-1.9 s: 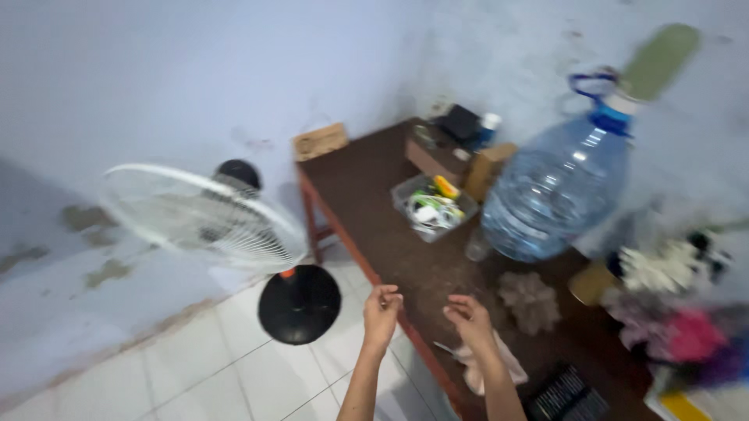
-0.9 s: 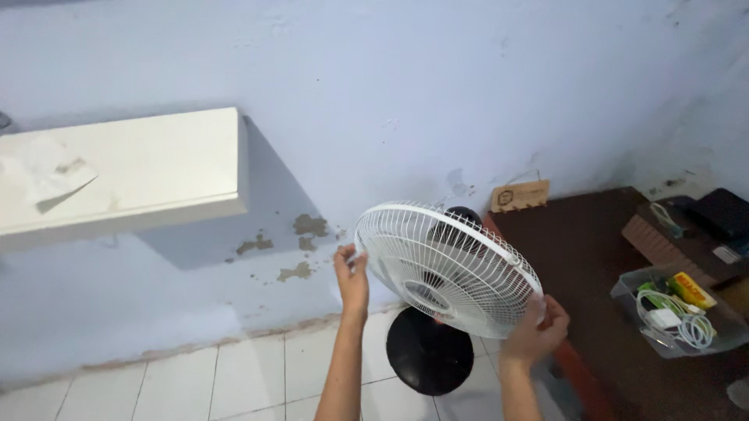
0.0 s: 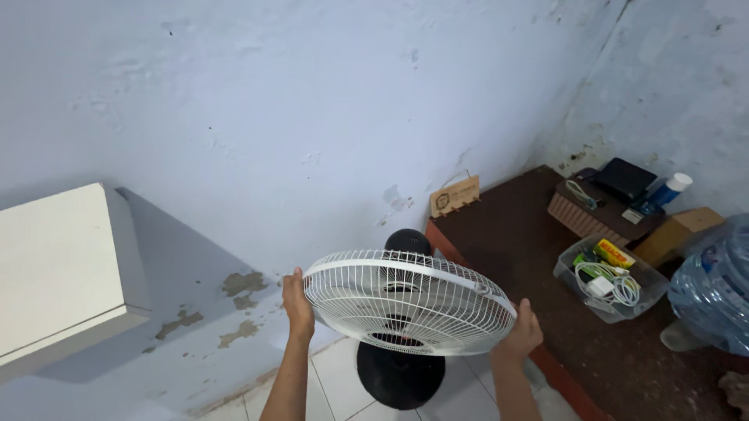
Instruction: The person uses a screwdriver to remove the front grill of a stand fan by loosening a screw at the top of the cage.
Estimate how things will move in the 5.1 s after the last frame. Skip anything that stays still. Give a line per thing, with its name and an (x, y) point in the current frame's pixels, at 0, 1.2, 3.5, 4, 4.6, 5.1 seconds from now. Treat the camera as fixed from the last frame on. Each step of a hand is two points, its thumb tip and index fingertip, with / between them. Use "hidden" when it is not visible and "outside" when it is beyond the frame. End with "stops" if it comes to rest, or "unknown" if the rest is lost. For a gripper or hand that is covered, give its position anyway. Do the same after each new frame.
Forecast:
white and black stand fan: (406, 304) outside outside outside outside outside
left hand: (295, 270)/(305, 281) outside unknown
right hand: (526, 304)/(511, 304) outside outside outside outside outside

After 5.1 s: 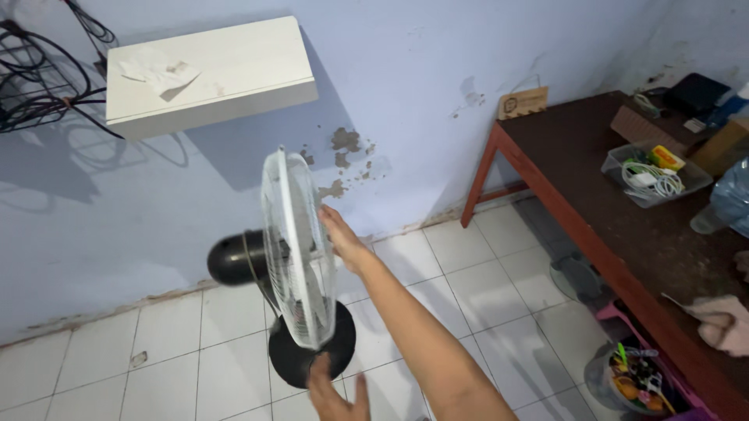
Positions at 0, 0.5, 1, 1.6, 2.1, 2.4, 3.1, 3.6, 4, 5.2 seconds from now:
white and black stand fan: (293, 257) (292, 250) (235, 310) stops
yellow and black screwdriver: hidden hidden hidden hidden hidden hidden outside outside hidden (347, 302)
left hand: (358, 373)/(317, 360) (335, 322)/(288, 304) (429, 337)/(410, 331) (591, 402)/(588, 403) outside outside outside outside (621, 411)/(619, 412) (344, 293)/(346, 296)
right hand: (320, 211)/(325, 205) (329, 220)/(324, 217) (440, 281)/(434, 275) (623, 415)/(620, 410) outside outside outside outside outside (355, 315)/(357, 308)

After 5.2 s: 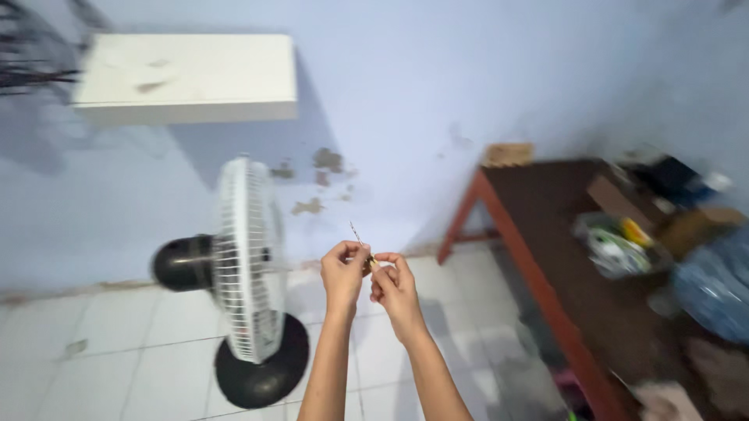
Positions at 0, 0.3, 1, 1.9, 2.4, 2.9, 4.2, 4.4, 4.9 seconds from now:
white and black stand fan: (243, 267) (243, 267) (267, 267) (263, 257) (262, 257) (263, 260) (257, 262) (258, 261) (260, 257)
yellow and black screwdriver: (367, 255) (288, 220) (251, 151) (254, 163) (253, 168) (251, 168) (240, 161) (246, 168) (247, 168)
left hand: (366, 247)/(367, 251) (274, 208)/(277, 213) (232, 155)/(237, 149) (246, 177)/(246, 155) (246, 179)/(244, 154) (246, 181)/(244, 154) (239, 178)/(237, 152) stops
right hand: (375, 268)/(377, 263) (297, 224)/(291, 225) (253, 149)/(260, 149) (254, 169)/(262, 161) (249, 174)/(260, 167) (248, 172)/(259, 168) (245, 172)/(244, 163) (243, 175)/(251, 175) (246, 171)/(253, 173)

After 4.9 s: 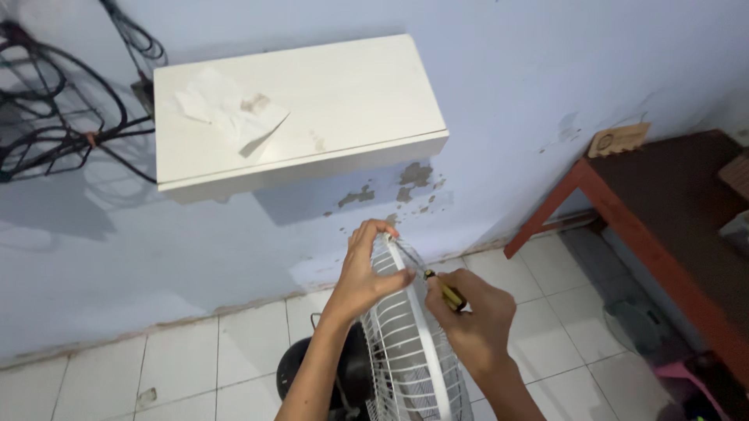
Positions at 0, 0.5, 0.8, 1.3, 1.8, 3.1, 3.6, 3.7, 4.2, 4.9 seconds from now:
yellow and black screwdriver: (431, 276) (427, 271) (426, 271) (422, 270) (418, 267) (429, 268) (419, 258) (420, 261) (419, 269) (402, 255)
right hand: (431, 282)/(440, 283) (427, 276)/(437, 275) (427, 277)/(438, 273) (421, 278)/(433, 272) (412, 274)/(426, 272) (423, 276)/(428, 265) (428, 273)/(428, 263) (429, 274)/(426, 262) (415, 273)/(416, 265) (404, 264)/(414, 271)

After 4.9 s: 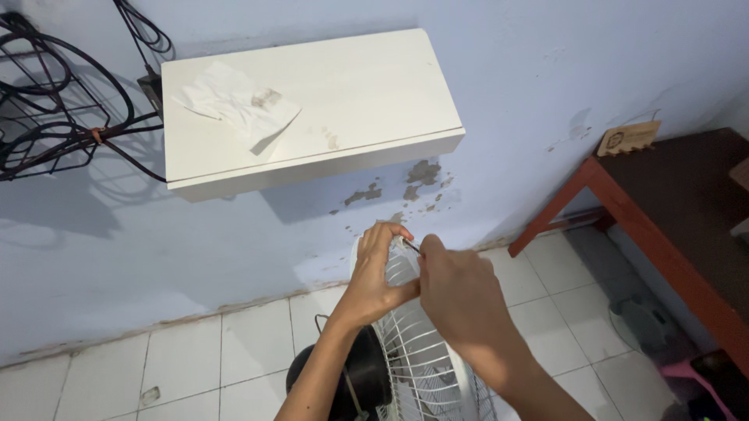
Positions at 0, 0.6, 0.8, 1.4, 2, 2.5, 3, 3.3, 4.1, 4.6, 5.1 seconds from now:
white and black stand fan: (418, 351) (415, 349) (415, 349) (412, 343) (387, 329) (397, 316) (397, 314) (399, 303) stops
yellow and black screwdriver: (419, 250) (419, 248) (435, 256) (447, 265) (442, 270) (443, 230) (432, 232) (426, 234) (422, 233) (426, 228) (424, 227)
left hand: (421, 288)/(409, 238) (424, 289)/(404, 238) (424, 289)/(404, 238) (426, 280)/(383, 223) (398, 271)/(379, 218) (412, 252)/(384, 209) (415, 246)/(384, 207) (415, 250)/(387, 210) (417, 240)/(386, 207) stops
right hand: (422, 260)/(431, 267) (441, 281)/(428, 253) (445, 281)/(429, 246) (437, 274)/(428, 259) (443, 277)/(440, 262) (455, 231)/(452, 220) (437, 234)/(438, 221) (429, 241)/(431, 224) stops

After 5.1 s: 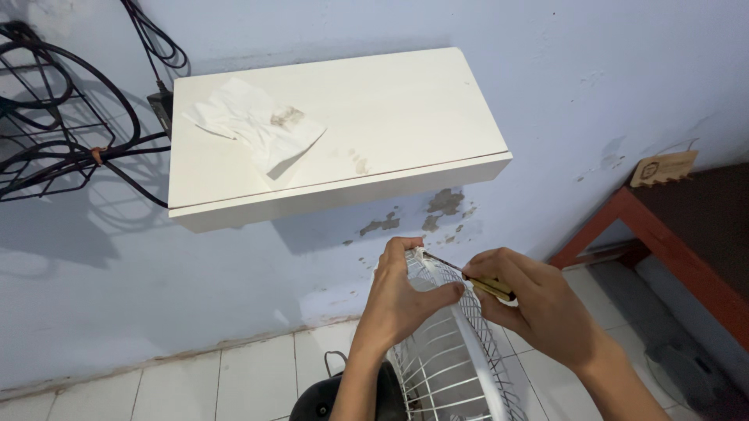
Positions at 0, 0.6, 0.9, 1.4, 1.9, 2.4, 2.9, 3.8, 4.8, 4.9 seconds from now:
white and black stand fan: (440, 368) (439, 370) (440, 370) (440, 372) (442, 375) (444, 377) (444, 380) (450, 386) stops
yellow and black screwdriver: (469, 277) (463, 276) (467, 274) (461, 269) (462, 271) (466, 270) (452, 271) (472, 270) (469, 272) (462, 271)
left hand: (464, 293)/(418, 246) (462, 294)/(419, 249) (463, 295)/(419, 250) (466, 296)/(418, 249) (466, 295)/(420, 248) (467, 297)/(421, 247) (464, 299)/(417, 247) (473, 311)/(419, 250) (471, 321)/(417, 254) (473, 320)/(418, 253)
right hand: (472, 300)/(472, 274) (464, 300)/(465, 274) (466, 296)/(459, 276) (476, 294)/(470, 264) (474, 297)/(469, 266) (475, 299)/(461, 268) (472, 309)/(461, 278) (461, 278)/(472, 288) (487, 300)/(455, 261) (489, 294)/(461, 260)

